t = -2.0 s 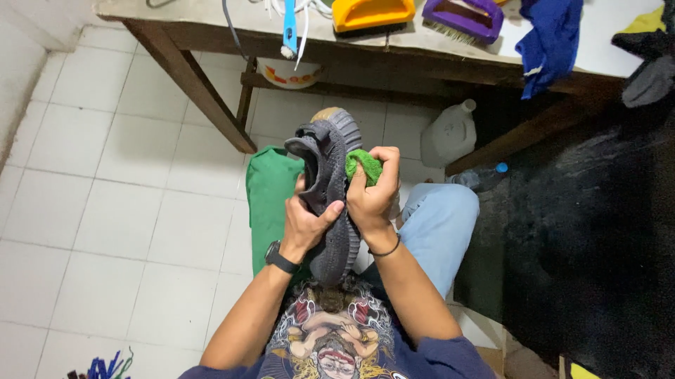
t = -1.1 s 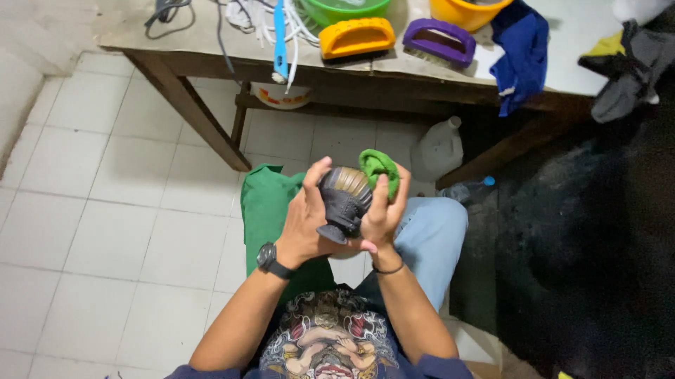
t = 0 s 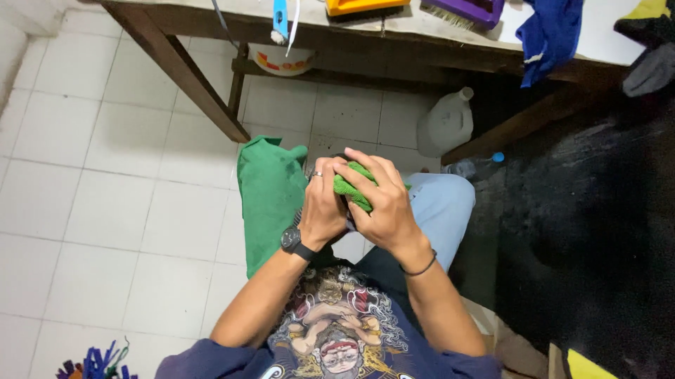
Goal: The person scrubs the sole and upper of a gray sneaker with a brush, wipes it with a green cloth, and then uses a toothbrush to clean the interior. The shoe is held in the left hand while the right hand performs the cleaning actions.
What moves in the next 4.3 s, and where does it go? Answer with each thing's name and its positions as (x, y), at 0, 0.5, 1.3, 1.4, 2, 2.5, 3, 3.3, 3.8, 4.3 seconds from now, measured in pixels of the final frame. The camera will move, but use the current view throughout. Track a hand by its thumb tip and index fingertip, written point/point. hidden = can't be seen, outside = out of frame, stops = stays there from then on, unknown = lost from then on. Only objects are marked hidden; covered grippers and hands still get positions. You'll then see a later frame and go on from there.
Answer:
gray sneaker: (344, 208) (351, 206) (363, 202) (362, 202) (275, 162) (312, 169) (312, 165) (317, 180) (317, 199) (352, 155)
bright green cloth: (354, 184) (348, 181) (353, 159) (361, 162) (368, 191) (387, 189) (378, 184) (396, 198) (359, 191) (493, 128)
left hand: (348, 193)/(345, 167) (357, 193)/(343, 171) (359, 195)/(354, 174) (364, 198)/(347, 175) (228, 139)/(198, 137) (269, 149)/(272, 144) (268, 146)/(268, 143) (281, 150)/(281, 151) (313, 180)/(346, 176) (303, 137)/(319, 129)
right hand: (351, 193)/(336, 167) (342, 184)/(339, 158) (358, 154)/(364, 171) (368, 152)/(357, 152) (381, 180)/(380, 182) (426, 157)/(406, 169) (402, 167)/(392, 153) (415, 159)/(391, 189) (368, 189)/(360, 184) (529, 100)/(523, 87)

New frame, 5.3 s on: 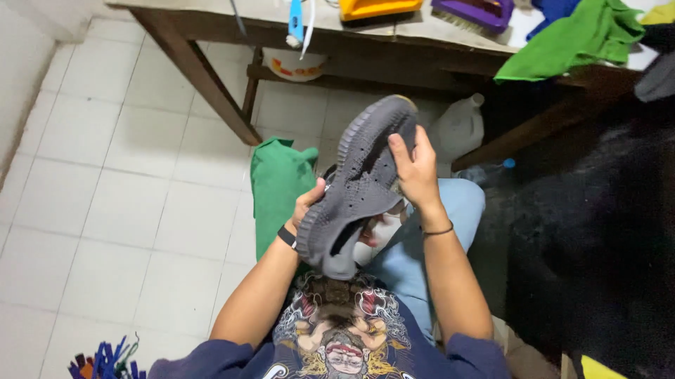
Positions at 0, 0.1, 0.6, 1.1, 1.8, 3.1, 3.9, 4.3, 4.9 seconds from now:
gray sneaker: (356, 184) (343, 182) (317, 174) (289, 167) (263, 151) (293, 172) (299, 172) stops
blue toothbrush: (295, 15) (295, 15) (295, 15) (295, 15) outside outside outside outside outside
left hand: (321, 179)/(357, 190) (322, 181)/(350, 191) (299, 189)/(319, 176) (262, 165)/(303, 148) (226, 153)/(295, 142) (266, 159)/(315, 164) (273, 157)/(321, 165) stops
right hand: (392, 133)/(394, 126) (384, 152)/(417, 119) (347, 190)/(355, 174) (308, 186)/(295, 158) outside outside outside outside outside

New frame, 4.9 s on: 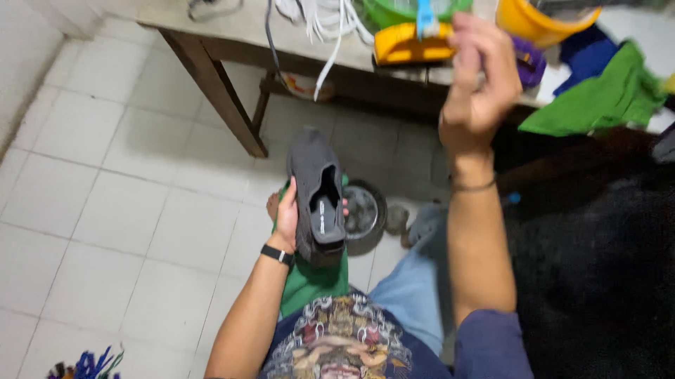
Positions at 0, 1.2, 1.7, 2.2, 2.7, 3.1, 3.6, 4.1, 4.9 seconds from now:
gray sneaker: (317, 196) (328, 183) (324, 190) (309, 193) (304, 195) (303, 196) (306, 196) (306, 189) (330, 179)
off-white plastic bottle: (397, 219) (400, 209) (415, 168) (308, 58) outside outside outside (382, 155) (393, 212)
left hand: (294, 179)/(338, 186) (320, 175)/(330, 173) (305, 172)/(317, 166) (282, 180)/(299, 183) (281, 181)/(312, 174) (280, 180)/(324, 183) (282, 180)/(329, 185) (282, 178)/(330, 181) (325, 167)/(341, 164)
right hand: (472, 48)/(449, 40) (391, 210)/(411, 206) (402, 174)/(428, 156) (351, 18)/outside outside outside outside (378, 163)/(400, 132) (387, 213)/(404, 209)

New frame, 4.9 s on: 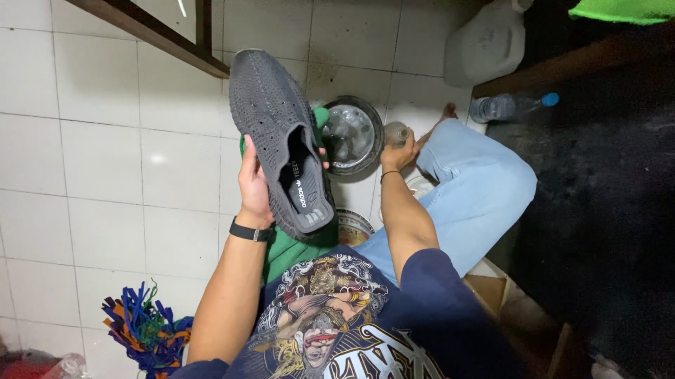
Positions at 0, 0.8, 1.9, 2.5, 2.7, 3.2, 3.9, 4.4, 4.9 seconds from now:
gray sneaker: (281, 143) (271, 161) (254, 167) (260, 169) (273, 155) (261, 161) (256, 172) stops
blue toothbrush: hidden hidden hidden (237, 259) (179, 243) (175, 223) (170, 257) (175, 239) (187, 252)
off-white plastic bottle: (397, 135) (389, 149) stops
left hand: (266, 130)/(295, 114) (233, 148)/(299, 144) (214, 153)/(282, 147) (220, 151)/(256, 139) (237, 138)/(250, 142) (229, 146)/(259, 162) (239, 161)/(263, 146) (234, 162)/(253, 159) (230, 166)/(254, 160)
right hand: (390, 135)/(411, 128) outside unknown

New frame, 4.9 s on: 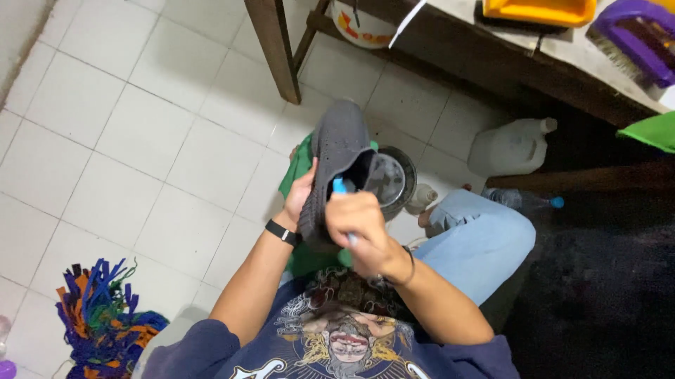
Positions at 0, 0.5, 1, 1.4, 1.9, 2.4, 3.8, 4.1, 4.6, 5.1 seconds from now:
blue toothbrush: (341, 192) (353, 221) (361, 236) (373, 207) (370, 190) hidden hidden hidden hidden (355, 172)
left hand: (318, 160)/(341, 161) (318, 158)/(346, 158) (318, 160)/(347, 166) (325, 159)/(348, 164) (327, 158)/(351, 163) (329, 161)/(352, 164) (346, 177)/(353, 174) (326, 158)/(342, 167) (335, 157)/(356, 172) (339, 152)/(363, 163)
right hand: (347, 240)/(346, 249) (406, 290)/(371, 283) (431, 313)/(389, 299) (378, 255)/(371, 260) (365, 219)/(361, 240) (345, 207)/(357, 221) (329, 212)/(341, 228) (335, 184)/(356, 205) (338, 175)/(359, 197) (349, 227)/(352, 240)

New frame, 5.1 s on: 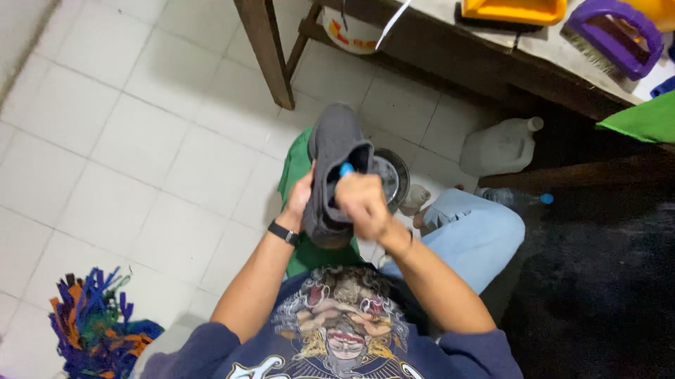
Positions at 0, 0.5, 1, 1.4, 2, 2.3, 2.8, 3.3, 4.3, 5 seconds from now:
gray sneaker: (335, 175) (340, 178) (345, 179) (342, 166) (355, 142) (340, 143) (327, 161) (332, 168) stops
blue toothbrush: (347, 172) (365, 216) (375, 216) (459, 206) outside outside (608, 30) (336, 217) (357, 225) (351, 231)
left hand: (333, 156)/(356, 166) (321, 166)/(341, 169) (323, 166)/(342, 167) (326, 152)/(349, 145) (329, 135)/(370, 136) (315, 130)/(368, 138) (304, 148)/(349, 155) (314, 156)/(337, 161) (320, 152)/(335, 162) (313, 153)/(333, 164)
right hand: (343, 223)/(347, 238) (393, 269)/(377, 273) (406, 263)/(385, 272) (597, 238)/(540, 255) outside outside outside (344, 267)/(343, 279) (351, 261)/(348, 275) (383, 287)/(348, 284)

